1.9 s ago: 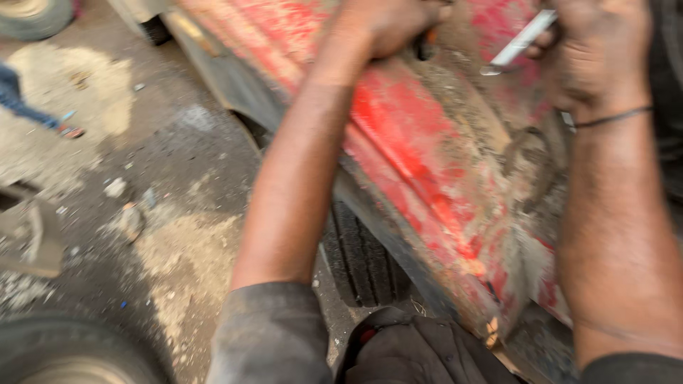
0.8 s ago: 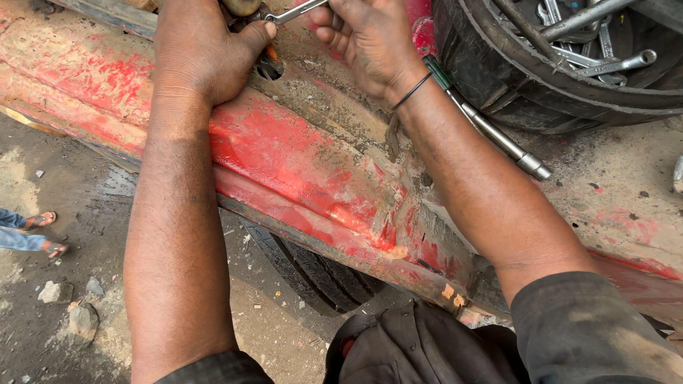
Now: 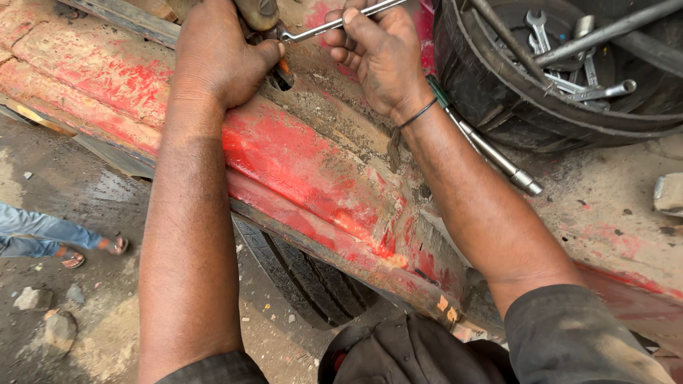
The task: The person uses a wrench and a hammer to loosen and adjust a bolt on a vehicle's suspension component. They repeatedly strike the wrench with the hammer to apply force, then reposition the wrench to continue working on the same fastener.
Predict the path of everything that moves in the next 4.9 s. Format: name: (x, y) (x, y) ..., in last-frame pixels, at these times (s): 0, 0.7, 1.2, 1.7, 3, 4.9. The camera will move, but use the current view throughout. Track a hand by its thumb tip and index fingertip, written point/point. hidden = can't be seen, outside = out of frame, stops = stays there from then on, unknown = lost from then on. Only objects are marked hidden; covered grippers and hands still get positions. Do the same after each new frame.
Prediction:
slim silver offset ring wrench: (348, 19) (384, 27) (383, 8) outside hidden outside
left hand: (281, 47)/(252, 15) (295, 49)/(256, 3) (302, 47)/(258, 1) (301, 38)/(255, 3) (299, 43)/(249, 11) outside
right hand: (349, 9)/(342, 9) (364, 32)/(363, 23) (364, 18)/(368, 5) outside unknown

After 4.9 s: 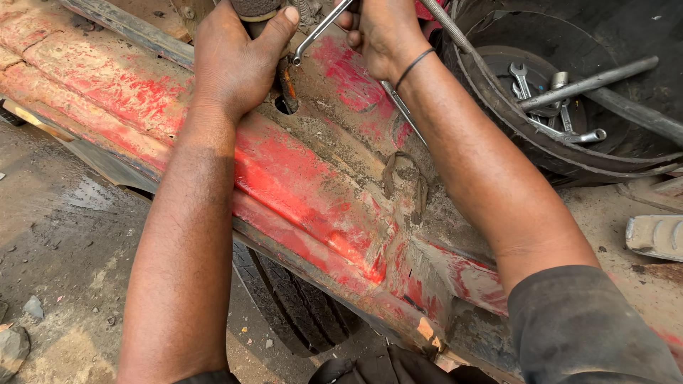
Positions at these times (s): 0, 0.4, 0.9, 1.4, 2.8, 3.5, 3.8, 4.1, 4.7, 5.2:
slim silver offset ring wrench: (339, 11) (317, 60) (341, 37) (281, 126) (240, 117) (214, 64) (218, 64) (262, 84) (398, 22) outside
right hand: outside (307, 23)/(297, 55) (354, 0)/(340, 25) (270, 108)/(282, 89) (233, 140)/(235, 110) (220, 84)/(211, 50) (228, 85)/(232, 67) (274, 107)/(284, 101) (398, 14)/(388, 9) outside

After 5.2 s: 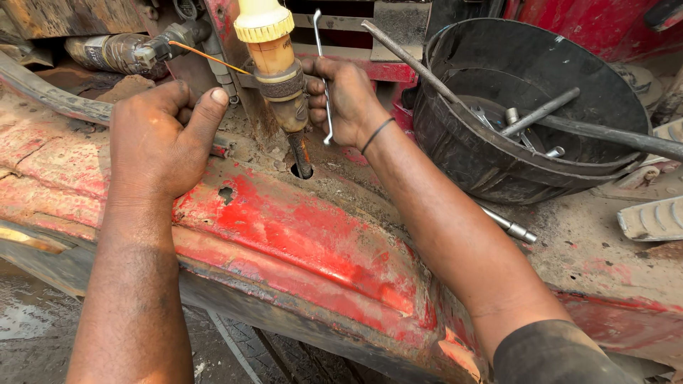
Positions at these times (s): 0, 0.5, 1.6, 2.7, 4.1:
slim silver offset ring wrench: (323, 77) (297, 83) (350, 64) (407, 93) (405, 98)
clear plastic bottle with yellow cap and label: hidden hidden outside outside (11, 2)
left hand: (224, 95)/(189, 123) (187, 97)/(161, 121) (199, 85)/(176, 99) (151, 225)/(151, 234) outside
right hand: (317, 58)/(302, 63) (286, 60)/(279, 63) (348, 59)/(341, 67) (419, 81)/(408, 88) (378, 109)/(375, 105)

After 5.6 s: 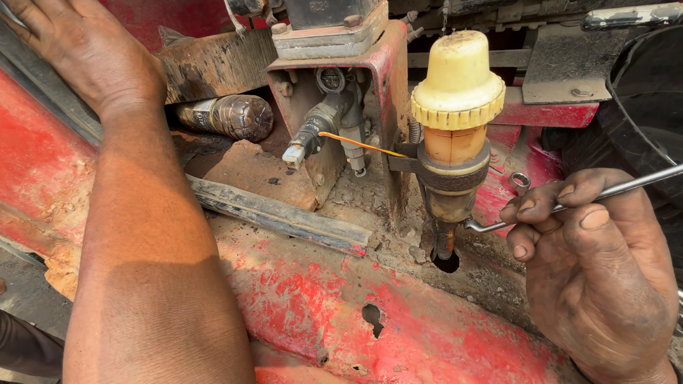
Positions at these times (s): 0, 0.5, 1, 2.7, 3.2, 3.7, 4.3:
slim silver offset ring wrench: (603, 194) (624, 185) (601, 169) (562, 237) (610, 215) (568, 217) (543, 271)
right hand: (589, 214)/(574, 216) (599, 210)/(567, 216) (603, 180)/(542, 162) (476, 224)/(504, 267) outside/(609, 226) (604, 197)/(565, 237) (540, 248)/(507, 275)

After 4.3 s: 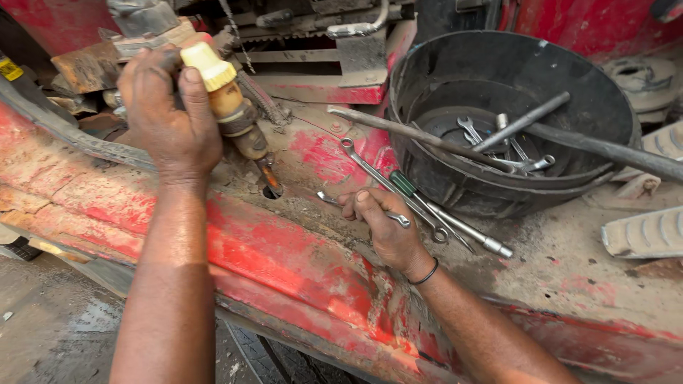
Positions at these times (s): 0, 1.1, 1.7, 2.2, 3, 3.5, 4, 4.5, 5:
slim silver offset ring wrench: (363, 209) (562, 264) (560, 274) stops
green-handled screwdriver: (426, 208) (426, 208) (426, 208) (426, 208) (426, 208) (456, 216) (466, 234) (459, 247) (448, 240)
left hand: (190, 74)/(181, 62) (305, 176)/(289, 158) (388, 192)/(375, 179) (387, 214)/(362, 197) (394, 208)/(377, 203) (406, 241)/(408, 206) (416, 252)/(414, 227) (410, 256)/(407, 248) (403, 234)/(395, 231)
right hand: (362, 193)/(352, 217) (564, 286)/(545, 260) (561, 299)/(547, 275) (558, 292)/(559, 286) (475, 271)/(487, 272) (510, 257)/(507, 250) (575, 271)/(555, 257) (549, 276)/(544, 246) (540, 269)/(540, 242)

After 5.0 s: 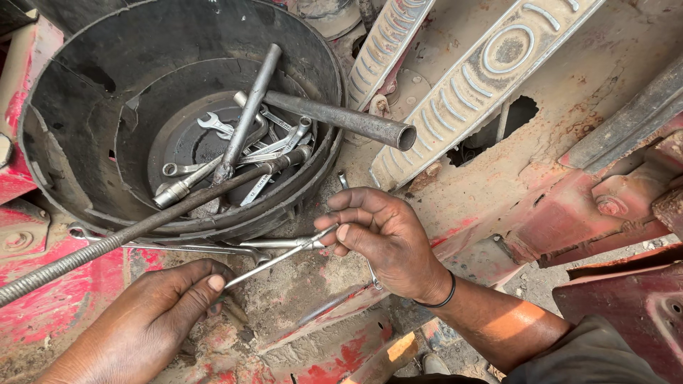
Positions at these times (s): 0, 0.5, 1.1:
green-handled screwdriver: (254, 271) (230, 272) (236, 295)
hammer with steel handle: (245, 122) (245, 122) (238, 138)
left hand: (221, 282)/(220, 275) (216, 298)/(210, 300) (225, 317)/(224, 299)
right hand: (347, 231)/(335, 206) (364, 186)/(357, 173) (246, 139)/(248, 115)

